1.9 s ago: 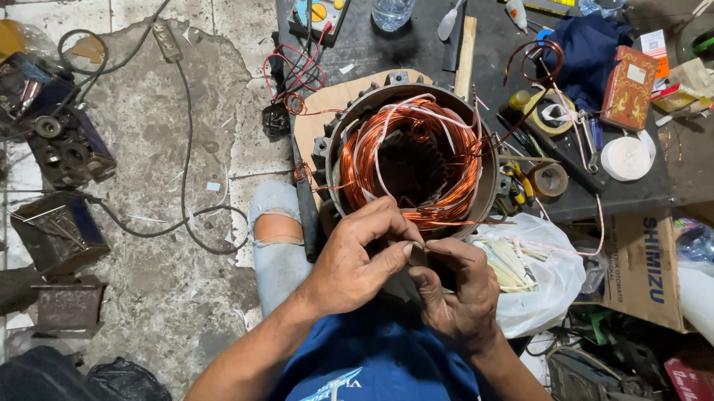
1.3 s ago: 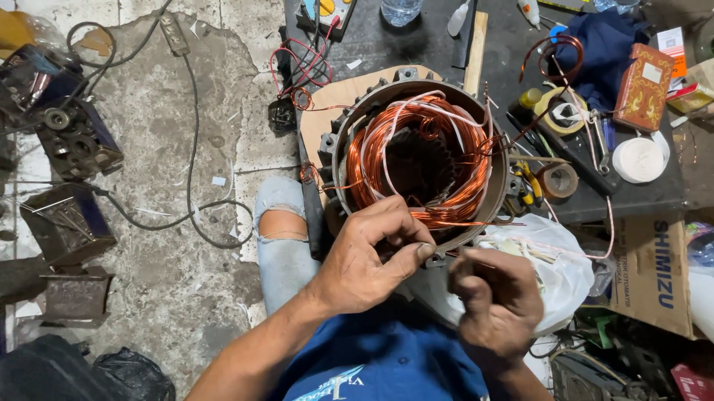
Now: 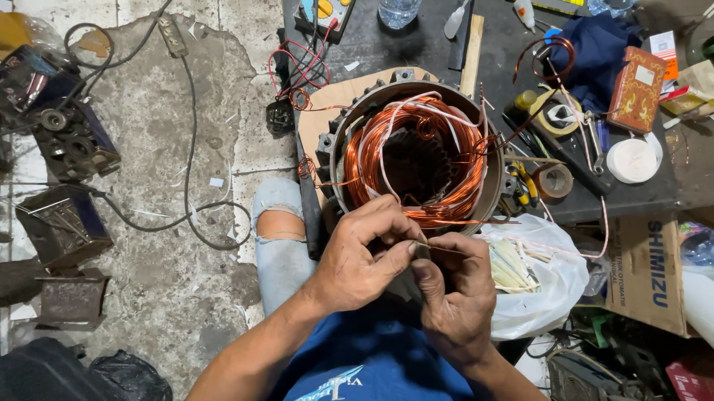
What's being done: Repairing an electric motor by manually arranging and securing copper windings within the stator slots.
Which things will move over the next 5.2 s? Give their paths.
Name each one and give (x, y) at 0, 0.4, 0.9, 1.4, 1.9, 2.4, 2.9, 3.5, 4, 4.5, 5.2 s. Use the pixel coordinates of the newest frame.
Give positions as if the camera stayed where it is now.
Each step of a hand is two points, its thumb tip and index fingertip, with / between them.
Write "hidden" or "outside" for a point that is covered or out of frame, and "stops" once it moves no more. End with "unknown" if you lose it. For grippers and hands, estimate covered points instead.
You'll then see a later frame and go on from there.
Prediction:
red utility knife: (440, 265) (485, 317) (432, 271) (433, 271) (437, 269) (478, 297) (437, 269) (453, 287) (512, 304) (492, 310) (474, 286)
thin copper wire end: (440, 248) (438, 258) (433, 262) (432, 260) (435, 258) (441, 254) (440, 254) (441, 251) (443, 256) (446, 255) (440, 254)
right hand: (414, 267)/(434, 240) (462, 320)/(487, 281) (404, 276)/(431, 251) (404, 276)/(432, 253) (411, 276)/(440, 251) (456, 297)/(468, 267) (415, 266)/(436, 244) (439, 283)/(450, 251) (559, 270)/(575, 255) (483, 281)/(477, 266) (487, 293)/(448, 244)

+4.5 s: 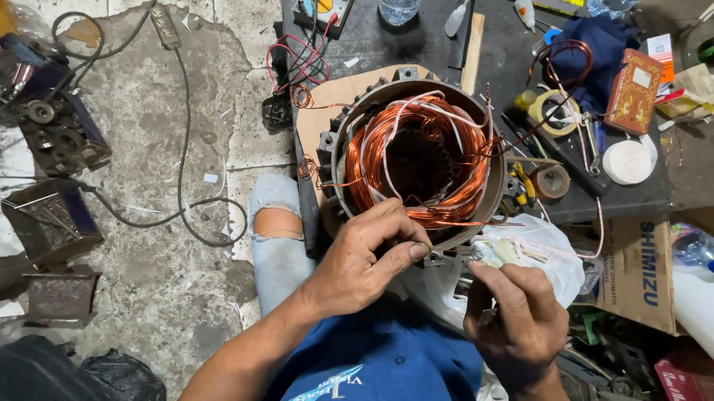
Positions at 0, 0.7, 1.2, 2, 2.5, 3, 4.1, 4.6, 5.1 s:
red utility knife: (491, 310) (473, 286) (439, 270) (458, 292) (497, 291) (459, 272) (439, 272) (495, 298) (435, 272)
thin copper wire end: (446, 255) (440, 255) (439, 259) (438, 255) (440, 255) (433, 264) (438, 257) stops
left hand: (420, 248)/(423, 252) (414, 252)/(415, 255) (409, 253)/(415, 253) (411, 250)/(415, 251) (414, 250)/(416, 253) (404, 256)/(408, 260) (409, 252)/(415, 252) (412, 253)/(412, 255) (404, 254)/(413, 252)
right hand: (481, 280)/(477, 265) (488, 293)/(447, 244) (410, 275)/(441, 249) (430, 295)/(450, 252) (480, 285)/(488, 259) (405, 279)/(428, 252) (408, 276)/(437, 242) (496, 288)/(511, 269) (408, 269)/(430, 242)

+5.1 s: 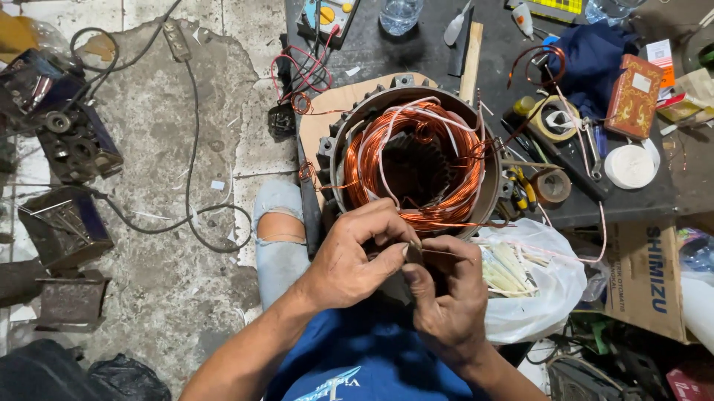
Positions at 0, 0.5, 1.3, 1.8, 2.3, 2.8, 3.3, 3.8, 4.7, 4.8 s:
red utility knife: (433, 271) (479, 281) (515, 299) (474, 305) (442, 273) (435, 270) (452, 290) (483, 299) (527, 322) (481, 290)
thin copper wire end: (433, 251) (432, 270) (435, 261) (432, 257) (439, 254) (436, 253) (431, 257) (435, 264) (436, 256) (437, 251)
right hand: (406, 268)/(429, 241) (419, 295)/(444, 254) (452, 271)/(452, 262) (427, 272)/(437, 264) (426, 275)/(436, 242) (410, 267)/(433, 244) (423, 295)/(445, 250) (441, 298)/(457, 268) (514, 345)/(548, 287) (455, 294)/(476, 257)

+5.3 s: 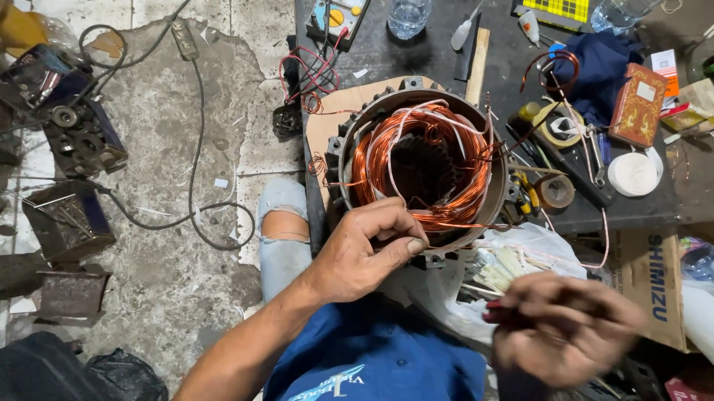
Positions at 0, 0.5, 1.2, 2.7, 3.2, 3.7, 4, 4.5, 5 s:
red utility knife: (515, 315) (442, 260) (442, 252) (470, 266) (480, 290) (541, 323) (513, 307) (481, 278) (469, 307)
thin copper wire end: (443, 251) (441, 243) (441, 235) (430, 278) (427, 271) (443, 273) (444, 259) (433, 259) (443, 259)
left hand: (416, 246)/(419, 247) (414, 244)/(418, 242) (414, 239)/(418, 234) (410, 256)/(406, 264) (407, 259)/(404, 261) (412, 255)/(413, 258) (410, 249)/(416, 255) (409, 254)/(409, 258) (413, 253)/(418, 259)
right hand: (527, 333)/(571, 288) (418, 260)/(434, 238) (417, 250)/(433, 227) (414, 274)/(417, 259) (421, 309)/(438, 270) (539, 345)/(590, 327) (473, 266)/(471, 256) (436, 251)/(447, 265) (474, 321)/(444, 266)

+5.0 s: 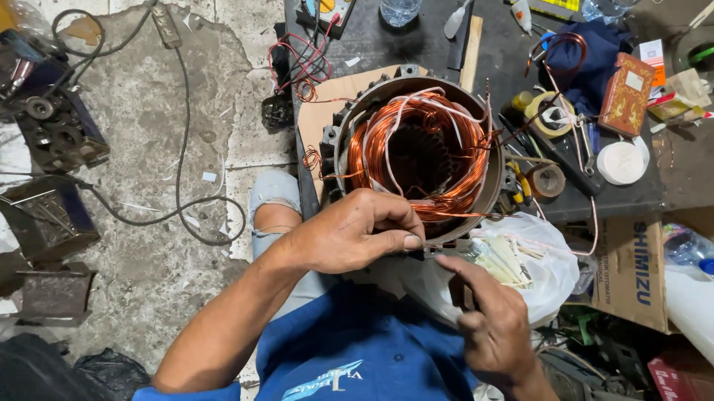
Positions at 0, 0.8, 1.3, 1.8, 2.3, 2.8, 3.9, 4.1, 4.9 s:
red utility knife: (466, 296) (465, 281) (454, 270) (536, 303) (428, 272) (491, 289) (477, 289) (503, 298) (480, 297)
thin copper wire end: (440, 248) (436, 252) (425, 263) (432, 265) (430, 263) (441, 249) stops
left hand: (410, 243)/(415, 249) (409, 247)/(413, 249) (401, 256)/(404, 257) (402, 253)/(403, 255) (399, 251)/(407, 253) (412, 241)/(416, 245) stops
right hand: (472, 309)/(440, 256) (441, 282)/(456, 256) (401, 278)/(420, 249) (544, 327)/(577, 310) (400, 272)/(427, 246) (479, 289)/(491, 267) (483, 259)/(477, 239) (481, 294)/(503, 262) (488, 248)/(458, 245)

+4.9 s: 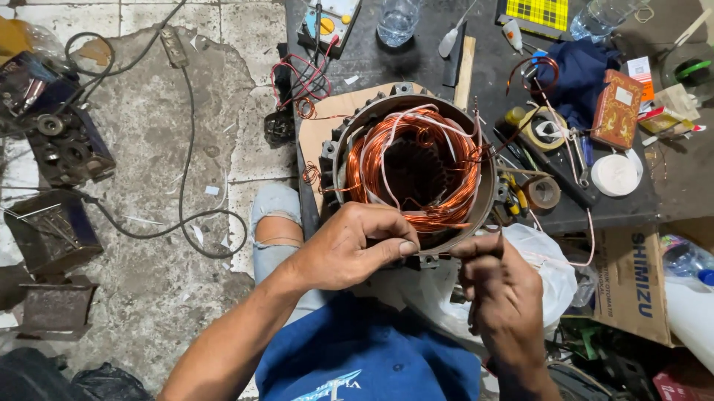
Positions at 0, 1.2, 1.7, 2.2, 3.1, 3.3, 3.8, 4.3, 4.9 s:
red utility knife: (477, 303) (456, 276) (524, 309) (430, 268) (490, 310) (445, 281) (469, 301) (475, 277) (558, 333)
thin copper wire end: (437, 254) (425, 263) (432, 263) (430, 259) (433, 246) (430, 256) (427, 265) (413, 269) (424, 279)
left hand: (407, 249)/(410, 257) (399, 254)/(402, 257) (402, 250)/(409, 253) (401, 248)/(408, 251) (404, 241)/(411, 242) (405, 247)/(410, 248) (401, 258)/(411, 257) (396, 266)/(400, 270) (398, 265)/(399, 270)
right hand: (484, 255)/(454, 253) (401, 277)/(419, 248) (564, 337)/(585, 313) (403, 271)/(428, 247) (547, 301)/(551, 281) (418, 284)/(446, 241) (426, 304)/(444, 278) (405, 282)/(401, 256) (440, 321)/(447, 295)

